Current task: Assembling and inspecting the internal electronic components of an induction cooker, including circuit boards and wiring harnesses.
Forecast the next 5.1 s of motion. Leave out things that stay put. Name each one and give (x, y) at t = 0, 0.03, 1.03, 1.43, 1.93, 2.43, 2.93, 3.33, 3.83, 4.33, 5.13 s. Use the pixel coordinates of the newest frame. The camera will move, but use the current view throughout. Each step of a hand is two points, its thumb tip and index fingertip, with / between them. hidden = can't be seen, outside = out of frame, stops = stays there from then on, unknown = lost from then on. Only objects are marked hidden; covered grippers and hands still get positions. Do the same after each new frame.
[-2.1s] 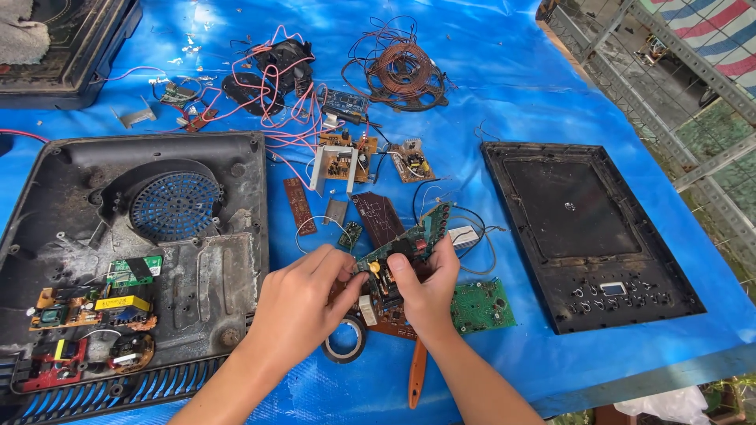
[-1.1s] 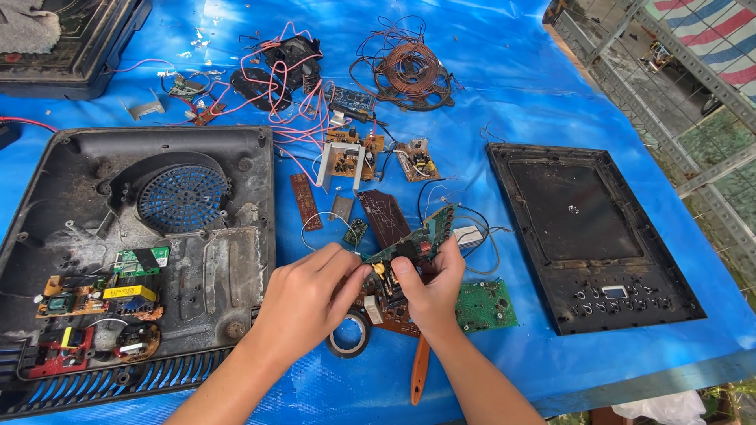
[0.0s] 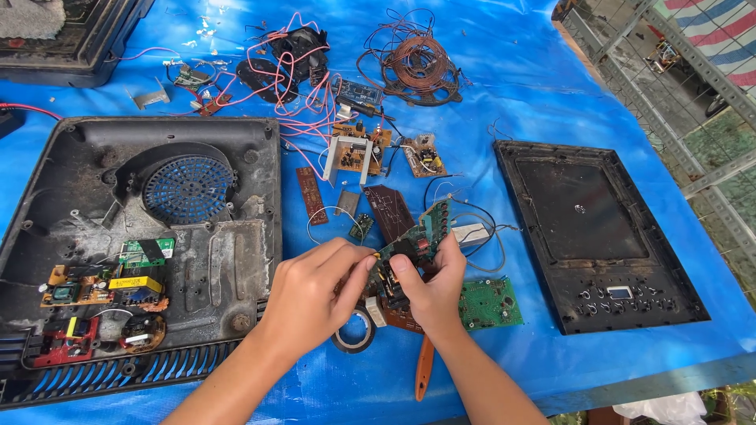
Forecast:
dark green circuit board with white ceramic resistor: (409, 250) (409, 250) (412, 249) (410, 255) (412, 254) (412, 253) (423, 249) (410, 255) (410, 256) (423, 250) (424, 249)
left hand: (370, 262)/(373, 257) (370, 261)/(372, 258) (391, 283)/(381, 250) (384, 280)/(377, 254) (383, 280)/(381, 255) (388, 282)/(375, 256) (405, 314)/(382, 234) (385, 277)/(374, 257) (376, 270)/(380, 259) (402, 296)/(379, 257) (397, 299)/(373, 286)
right hand: (395, 256)/(409, 240) (395, 256)/(409, 238) (407, 247)/(423, 247) (401, 255)/(417, 245) (406, 252)/(421, 245) (407, 252)/(419, 242) (426, 241)/(434, 241) (400, 263)/(417, 239) (404, 258)/(426, 213) (437, 233)/(438, 237) (430, 236)/(440, 227)

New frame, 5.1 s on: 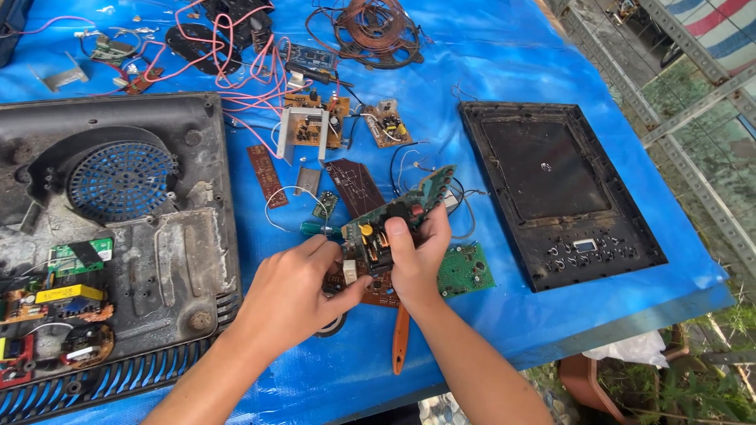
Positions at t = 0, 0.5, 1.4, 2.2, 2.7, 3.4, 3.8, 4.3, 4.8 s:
dark green circuit board with white ceramic resistor: (390, 228) (379, 220) (388, 220) (386, 210) (389, 209) (417, 227) (421, 251) (417, 246) (414, 246)
left hand: (366, 283)/(340, 271) (357, 274)/(328, 275) (362, 273)/(347, 254) (367, 276)/(352, 262) (368, 277)/(357, 256) (364, 294)/(372, 251) (377, 330)/(384, 273) (390, 313)/(372, 271) (396, 310)/(369, 275)
right hand: (394, 214)/(404, 202) (380, 208)/(392, 207) (397, 202)/(398, 197) (396, 192)/(391, 181) (400, 187)/(393, 183) (437, 220)/(428, 211) (444, 257)/(425, 224) (435, 249)/(423, 229) (443, 236)/(423, 225)

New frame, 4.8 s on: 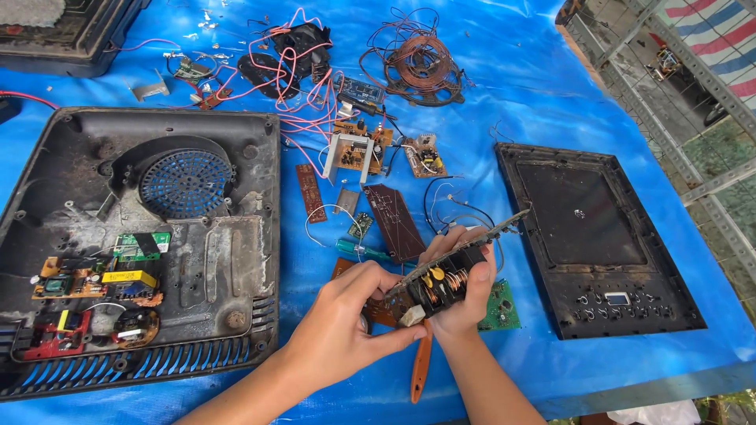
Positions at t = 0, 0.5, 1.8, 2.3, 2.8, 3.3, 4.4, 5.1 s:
dark green circuit board with white ceramic resistor: (446, 273) (445, 272) (434, 268) (378, 257) (386, 300) (383, 307) (380, 303) (364, 314)
left hand: (422, 333)/(399, 296) (424, 330)/(404, 289) (392, 280)/(374, 291) (354, 279)/(293, 250) (365, 323)/(321, 268) (370, 324)/(328, 271) (397, 342)/(365, 265) (337, 276)/(338, 270)
right hand: (477, 266)/(456, 255) (477, 265)/(459, 253) (456, 316)/(459, 246) (436, 356)/(475, 227) (390, 373)/(422, 235) (407, 413)/(385, 267) (405, 384)/(384, 253) (528, 337)/(439, 203)

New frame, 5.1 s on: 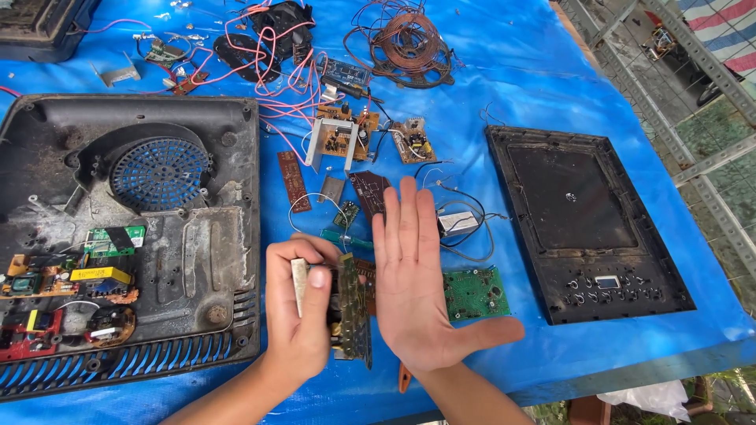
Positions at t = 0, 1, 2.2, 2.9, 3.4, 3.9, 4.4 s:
dark green circuit board with white ceramic resistor: (347, 309) (361, 308) (368, 309) (368, 323) (354, 315) (355, 313) (366, 318)
left hand: (317, 271)/(319, 264) (357, 290)/(355, 277) (361, 296)/(365, 286) (365, 304)/(367, 293) (344, 288)/(347, 281) (348, 284)/(351, 277) (361, 292)/(362, 284)
right hand: (515, 332)/(424, 192) (443, 372)/(382, 217) (445, 378)/(379, 230) (427, 350)/(381, 233) (469, 360)/(386, 210) (483, 351)/(404, 198) (451, 366)/(402, 206)

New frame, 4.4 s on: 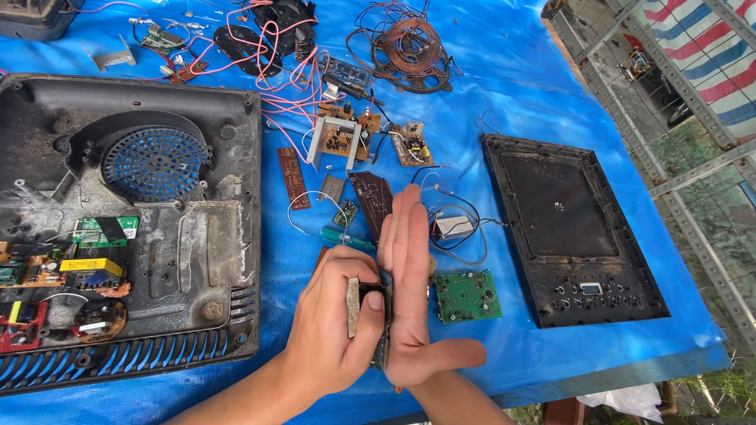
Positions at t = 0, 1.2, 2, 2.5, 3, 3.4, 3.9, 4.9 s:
dark green circuit board with white ceramic resistor: (380, 316) (358, 309) (344, 311) (346, 313) (332, 305) (325, 305) (329, 311) (331, 315)
left hand: (372, 292)/(371, 283) (351, 272)/(354, 267) (304, 277)/(308, 262) (316, 279)/(321, 265) (296, 277)/(298, 262) (292, 288)/(297, 267) (296, 297)/(304, 274) (307, 304)/(316, 283)
right hand: (472, 364)/(419, 207) (532, 315)/(458, 184) (385, 304)/(391, 317) (405, 351)/(363, 327) (346, 311)/(346, 304) (339, 305)/(344, 303) (347, 313)/(356, 306) (345, 309)/(364, 306)

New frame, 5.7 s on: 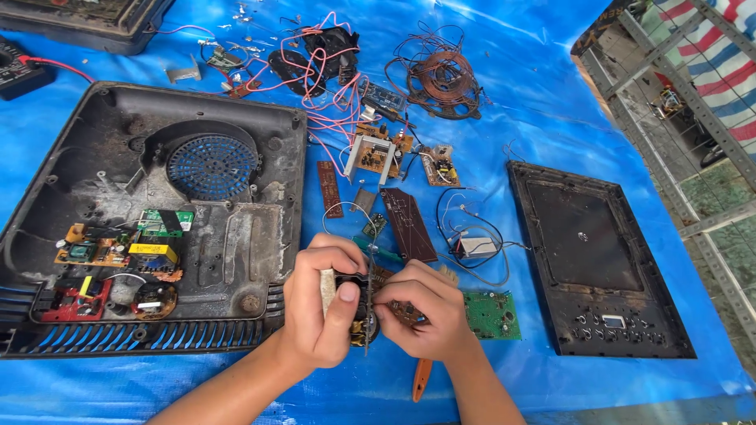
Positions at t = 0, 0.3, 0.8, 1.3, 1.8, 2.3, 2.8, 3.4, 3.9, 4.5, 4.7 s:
dark green circuit board with white ceramic resistor: (365, 307) (371, 307) (367, 307) (353, 299) (386, 297) (407, 295) (392, 306) (392, 310) (393, 318) stops
left hand: (347, 287)/(351, 269) (357, 299)/(361, 280) (350, 294)/(356, 274) (335, 278)/(344, 260) (359, 315)/(377, 255) (407, 320)/(397, 232) (389, 332)/(387, 258) (387, 328)/(368, 271) (385, 324)/(366, 278) (379, 329)/(356, 287) (376, 325)/(352, 284)
right hand: (373, 301)/(376, 301) (373, 305)/(378, 303) (370, 310)/(377, 307) (382, 372)/(402, 257) (380, 348)/(385, 243) (420, 335)/(391, 240) (402, 354)/(367, 262) (409, 359)/(358, 279) (419, 359)/(353, 289) (422, 360)/(347, 299) (421, 354)/(345, 296)

